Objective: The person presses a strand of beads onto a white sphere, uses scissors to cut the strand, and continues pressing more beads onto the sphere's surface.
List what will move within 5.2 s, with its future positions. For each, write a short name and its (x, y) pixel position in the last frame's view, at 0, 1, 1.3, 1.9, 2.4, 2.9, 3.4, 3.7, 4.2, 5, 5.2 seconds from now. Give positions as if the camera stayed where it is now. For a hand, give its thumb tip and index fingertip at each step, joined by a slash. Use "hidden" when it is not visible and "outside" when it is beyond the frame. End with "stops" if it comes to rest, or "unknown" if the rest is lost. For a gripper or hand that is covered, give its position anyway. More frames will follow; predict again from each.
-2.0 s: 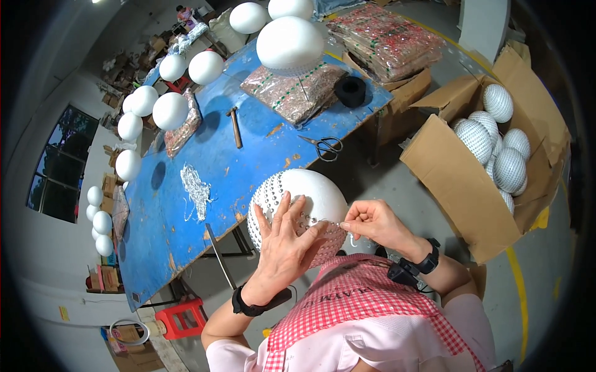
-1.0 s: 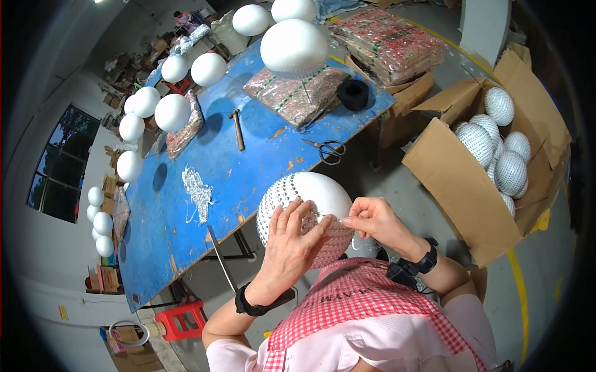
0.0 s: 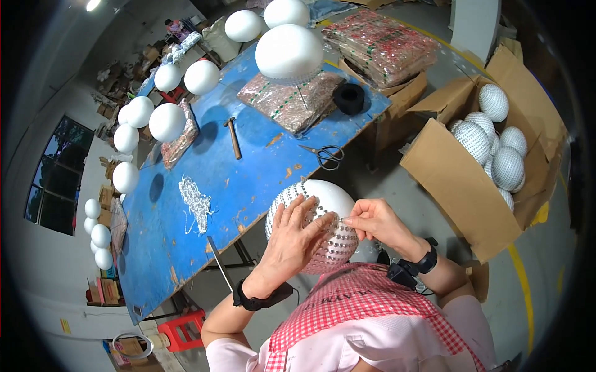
white foam sphere partly covered with silver beads: (313, 226) (284, 230) (286, 236) (346, 211) (358, 203) (365, 209) (372, 213) (368, 216) (369, 216) (356, 224) (353, 225)
strand of silver beads: (343, 220) (328, 226) (327, 227) (372, 208) (382, 207) (384, 214) (387, 219) (391, 221) (393, 223) (387, 229) (380, 233)
left hand: (323, 236)/(333, 214) (281, 226)/(299, 212) (296, 237)/(303, 208) (351, 217)/(365, 201) (367, 224)/(379, 197) (374, 226)/(384, 197) (381, 233)/(390, 201) (372, 236)/(386, 211) (376, 240)/(389, 211) (357, 244)/(377, 227) unknown
right hand: (346, 223)/(352, 225) (332, 226)/(335, 230) (331, 229)/(335, 233) (376, 207)/(379, 212) (387, 207)/(392, 213) (388, 213)/(393, 220) (392, 219)/(397, 226) (395, 222)/(400, 228) (397, 223)/(402, 225) (390, 235)/(391, 231) (384, 236)/(384, 233)

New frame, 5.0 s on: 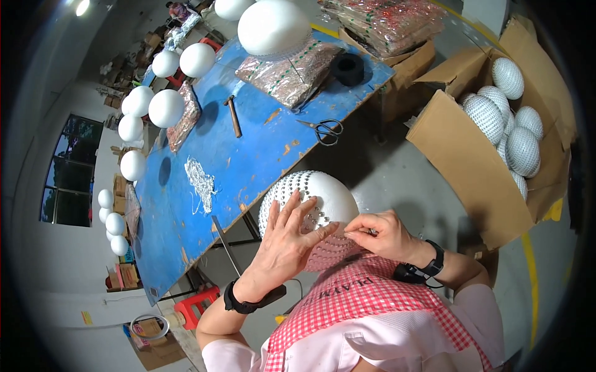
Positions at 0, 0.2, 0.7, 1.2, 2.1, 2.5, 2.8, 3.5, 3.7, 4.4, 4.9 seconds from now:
white foam sphere partly covered with silver beads: (309, 220) (305, 222) (296, 225) (292, 227) (290, 229) (293, 231) (292, 228) (294, 226) (290, 233) (294, 221) (296, 234)
strand of silver beads: (346, 230) (338, 233) (331, 233) (332, 234) (334, 236) (330, 234) (331, 234) (340, 240) (334, 242) (344, 232) (345, 237)
right hand: (349, 237)/(351, 232) (342, 237)/(343, 233) (336, 234)/(346, 240) (337, 238)/(341, 231) (334, 240)/(335, 228) (338, 239)/(335, 232) (334, 237)/(338, 244) (340, 244)/(346, 239) (338, 246)/(344, 255) (349, 240)/(354, 239) (350, 238)/(356, 243)

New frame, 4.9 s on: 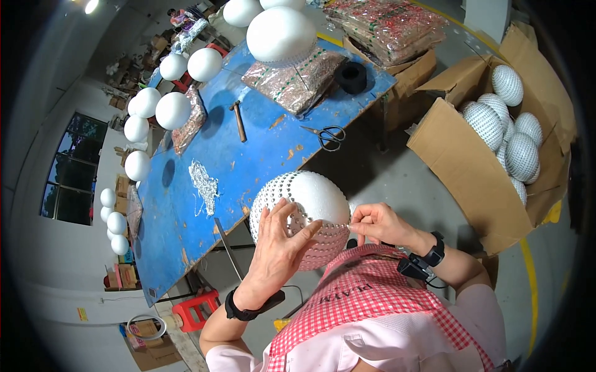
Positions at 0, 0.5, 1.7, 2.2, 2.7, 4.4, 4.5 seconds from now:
white foam sphere partly covered with silver beads: (300, 220) (300, 212) (287, 215) (268, 226) (250, 217) (313, 182) (313, 181)
strand of silver beads: (346, 226) (340, 215) (328, 211) (311, 215) (295, 207) (344, 182) (344, 182)
left hand: (309, 243)/(320, 221) (311, 235)/(323, 208) (300, 236)/(306, 209) (284, 237)/(286, 210) (270, 225)/(276, 202) (320, 197)/(329, 172) (322, 198)/(331, 172)
right hand: (351, 227)/(355, 233) (344, 216)/(350, 221) (333, 211)/(344, 215) (314, 215)/(326, 221) (298, 208)/(308, 216) (350, 181)/(358, 186) (350, 181)/(359, 187)

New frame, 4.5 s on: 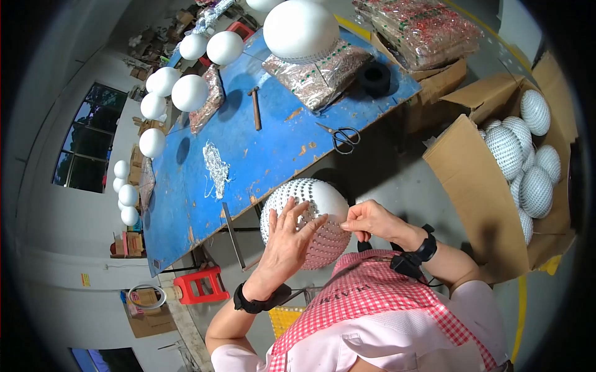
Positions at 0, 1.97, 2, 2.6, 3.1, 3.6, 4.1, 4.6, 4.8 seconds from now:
strand of silver beads: (338, 224) (348, 234) (348, 232) (342, 234) (334, 231) (335, 231) (342, 233) stops
left hand: (312, 239)/(324, 218) (327, 249)/(340, 232) (327, 249)/(339, 232) (311, 244)/(325, 226) (314, 247)/(328, 228) (316, 248)/(328, 228) (313, 248)/(327, 227) (309, 246)/(324, 222) (316, 245)/(324, 220)
right hand: (343, 225)/(351, 231) (353, 234)/(352, 231) (352, 234)/(352, 231) (346, 238)/(349, 230) (339, 235)/(339, 232) (341, 233)/(341, 230) (345, 233)/(348, 236) (344, 238)/(346, 242) (343, 237)/(348, 245)

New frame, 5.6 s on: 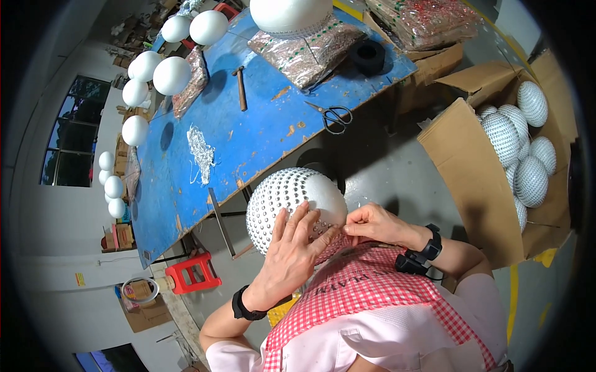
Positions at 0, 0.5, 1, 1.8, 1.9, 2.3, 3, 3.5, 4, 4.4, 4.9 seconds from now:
white foam sphere partly covered with silver beads: (296, 217) (296, 219) (291, 218) (289, 220) (288, 220) (284, 221) (266, 239) (256, 249) (251, 250) (252, 248) (259, 245)
strand of silver beads: (343, 228) (341, 227) (336, 235) (334, 233) (333, 232) (333, 229) (314, 245) (308, 247) (300, 242) (301, 240) (306, 235)
left hand: (313, 249)/(336, 223) (312, 251)/(322, 223) (316, 251)/(328, 233) (308, 250)/(309, 222) (304, 249)/(307, 224) (308, 252)/(314, 224) (292, 261)/(304, 247) (280, 268)/(287, 247) (271, 265)/(282, 246) (265, 261)/(282, 243) (280, 259)/(287, 235)
right hand: (346, 232)/(350, 240) (343, 227)/(349, 228) (340, 237)/(350, 244) (341, 231)/(350, 229) (339, 232)/(348, 230) (335, 229)/(343, 225) (320, 247)/(329, 252) (307, 249)/(318, 248) (300, 244)/(311, 244) (304, 243)/(315, 246) (307, 236)/(319, 238)

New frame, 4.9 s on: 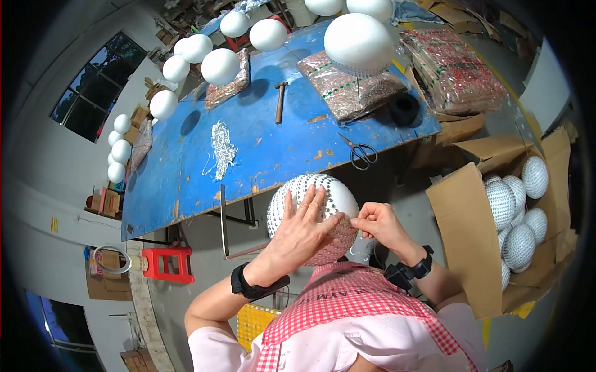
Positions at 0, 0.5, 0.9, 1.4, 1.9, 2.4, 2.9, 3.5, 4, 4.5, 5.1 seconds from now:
white foam sphere partly covered with silver beads: (312, 219) (318, 214) (334, 209) (341, 208) (349, 207) (358, 205) (359, 203) (357, 206) (358, 209) (353, 206) (347, 209)
strand of silver beads: (349, 221) (354, 215) (367, 212) (372, 212) (376, 210) (382, 212) (383, 213) (382, 213) (380, 214) (377, 214) (370, 218)
left hand: (326, 236)/(342, 213) (333, 227)/(349, 207) (345, 221)/(362, 202) (352, 220)/(367, 203) (358, 220)/(373, 205) (367, 219)/(379, 200) (371, 226)/(383, 202) (368, 230)/(382, 208) (365, 228)/(380, 210) (358, 236)/(369, 202) (359, 241)/(365, 201)
right hand: (351, 221)/(359, 226) (358, 216)/(364, 220) (368, 212)/(372, 218) (373, 213)/(378, 218) (377, 210)/(382, 215) (382, 212)/(385, 217) (382, 213)/(384, 218) (384, 214)/(390, 218) (382, 215)/(388, 218) (380, 214)/(384, 220) (372, 219)/(378, 227)

